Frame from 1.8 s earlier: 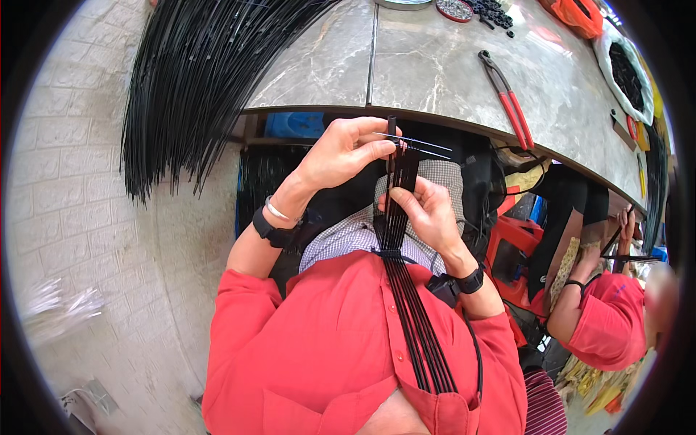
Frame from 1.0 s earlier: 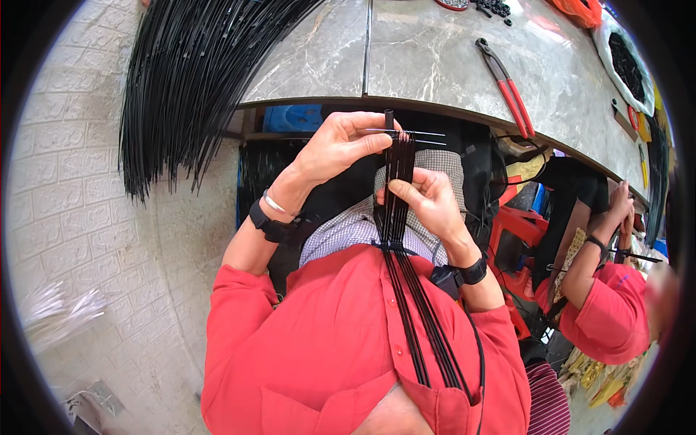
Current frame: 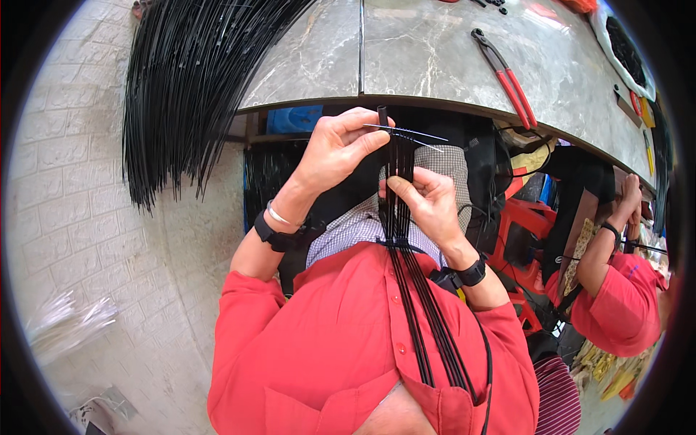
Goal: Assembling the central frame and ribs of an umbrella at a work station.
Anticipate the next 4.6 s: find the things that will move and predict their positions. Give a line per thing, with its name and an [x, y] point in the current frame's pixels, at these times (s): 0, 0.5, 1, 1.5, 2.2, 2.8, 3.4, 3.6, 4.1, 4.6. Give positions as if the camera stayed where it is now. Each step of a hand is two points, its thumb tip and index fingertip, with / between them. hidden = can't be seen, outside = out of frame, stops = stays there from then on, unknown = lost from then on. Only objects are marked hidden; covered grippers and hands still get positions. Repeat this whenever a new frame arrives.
left hand: [385, 138]/[391, 124] [384, 142]/[393, 131] [390, 145]/[400, 128] [388, 149]/[394, 129] [389, 158]/[392, 137] [384, 167]/[397, 145] [384, 171]/[397, 148] unknown
right hand: [395, 179]/[389, 180] [394, 183]/[387, 174] [396, 180]/[393, 172] [399, 185]/[394, 175] [398, 173]/[396, 161] [396, 187]/[393, 173] [395, 186]/[397, 177] [396, 187]/[398, 178] [398, 189]/[398, 178] [393, 188]/[391, 166]

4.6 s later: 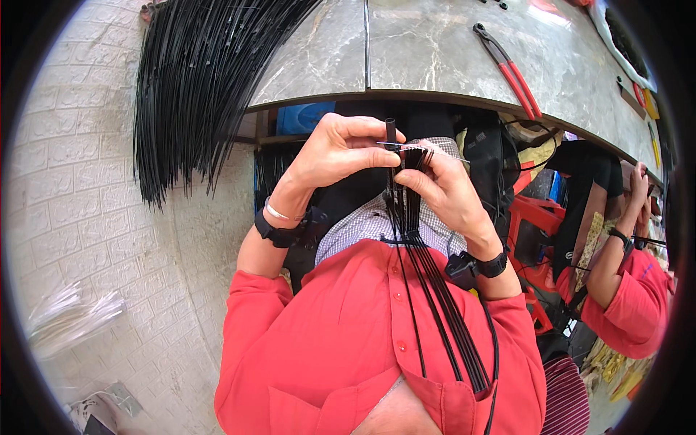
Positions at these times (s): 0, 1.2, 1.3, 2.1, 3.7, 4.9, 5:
left hand: [392, 158]/[400, 139] [392, 157]/[399, 136] [392, 157]/[399, 137] [377, 159]/[380, 145] [394, 155]/[402, 134] [394, 149]/[399, 129] [395, 148]/[398, 129]
right hand: [400, 179]/[398, 158] [458, 115]/[414, 138] [457, 116]/[413, 140] [430, 130]/[405, 153] [404, 167]/[397, 155] [407, 163]/[401, 154] [408, 163]/[403, 152]

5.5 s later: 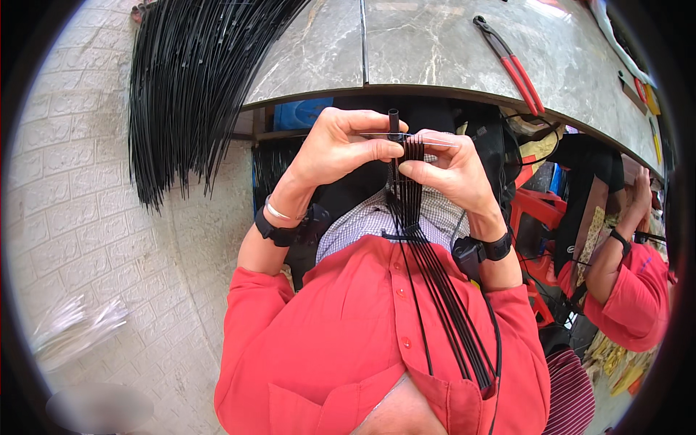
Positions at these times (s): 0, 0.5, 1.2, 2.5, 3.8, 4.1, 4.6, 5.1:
left hand: [394, 150]/[403, 129] [395, 151]/[402, 136] [381, 154]/[389, 137] [393, 151]/[398, 140] [385, 146]/[395, 127] [387, 139]/[394, 110] stops
right hand: [407, 166]/[399, 150] [404, 169]/[400, 153] [382, 165]/[377, 152] [397, 164]/[393, 152] [394, 160]/[386, 147] [392, 157]/[390, 146] [394, 153]/[392, 143] [392, 150]/[391, 141]

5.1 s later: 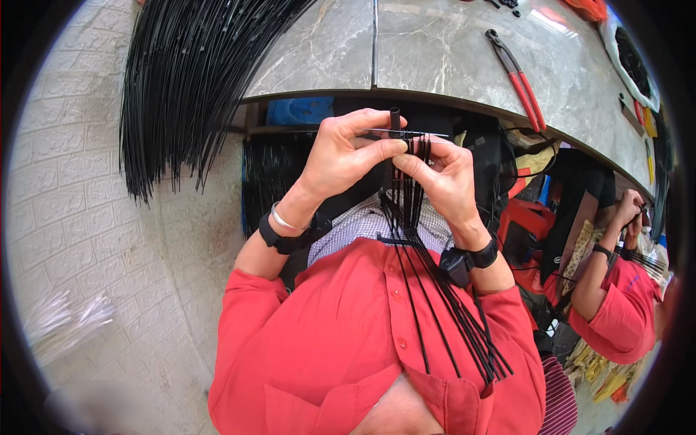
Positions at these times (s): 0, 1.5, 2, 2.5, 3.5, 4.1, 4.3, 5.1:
left hand: [397, 148]/[403, 124] [390, 152]/[396, 132] [388, 152]/[394, 131] [388, 149]/[395, 129] [391, 150]/[396, 130] [383, 152]/[392, 133] [382, 149]/[391, 130] [381, 147]/[389, 121]

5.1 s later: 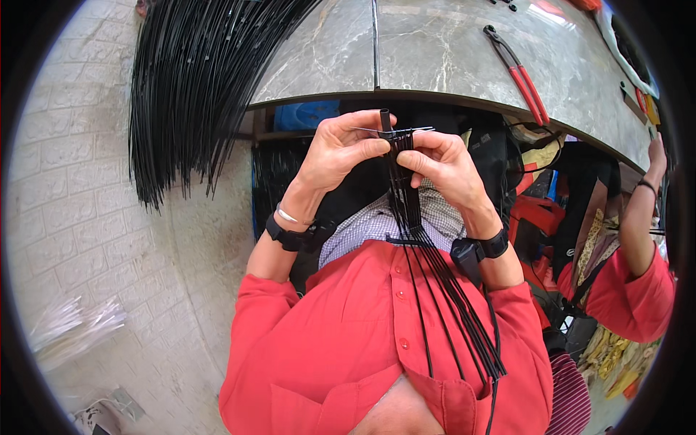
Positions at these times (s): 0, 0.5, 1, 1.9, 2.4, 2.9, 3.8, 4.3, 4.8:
black umbrella rib assembly with runner and wire: [408, 212] [407, 215] [407, 201] [420, 184] [422, 179] [398, 166] [412, 153] [407, 139] [391, 138]
left hand: [386, 147]/[392, 122] [382, 150]/[390, 133] [390, 150]/[395, 140] [409, 137]/[415, 127] [420, 106]/[432, 89] [303, 195]/[362, 123] [410, 121]/[404, 87] [417, 120]/[405, 67] [397, 126]/[394, 98]
right hand: [401, 157]/[395, 149] [400, 156]/[393, 149] [402, 154]/[391, 150] [432, 138]/[407, 147] [439, 120]/[420, 133] [429, 89]/[410, 90] [429, 118]/[415, 106] [414, 118]/[400, 102] [394, 135]/[386, 124]

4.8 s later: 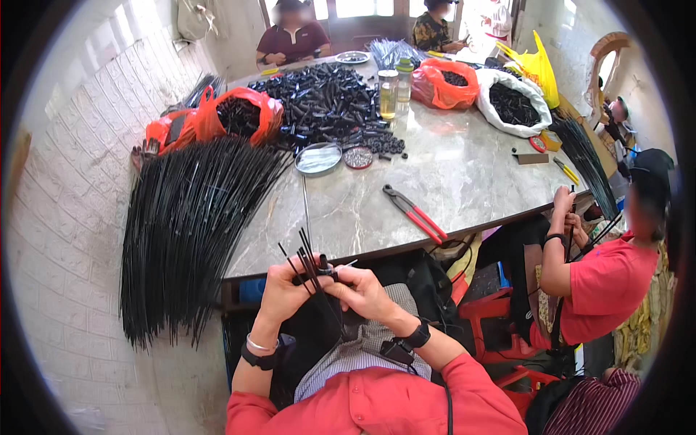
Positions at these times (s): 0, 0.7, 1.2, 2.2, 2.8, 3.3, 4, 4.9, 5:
black umbrella rib assembly with runner and wire: [324, 291] [315, 286] [310, 297] [302, 280] [305, 284] [313, 277] [312, 300] stops
left hand: [326, 282]/[321, 263] [325, 278]/[321, 260] [314, 289]/[311, 269] [318, 282]/[314, 264] [319, 284]/[319, 269] [321, 280]/[322, 261] [319, 285]/[319, 261] [308, 278]/[310, 255] [307, 281]/[309, 258]

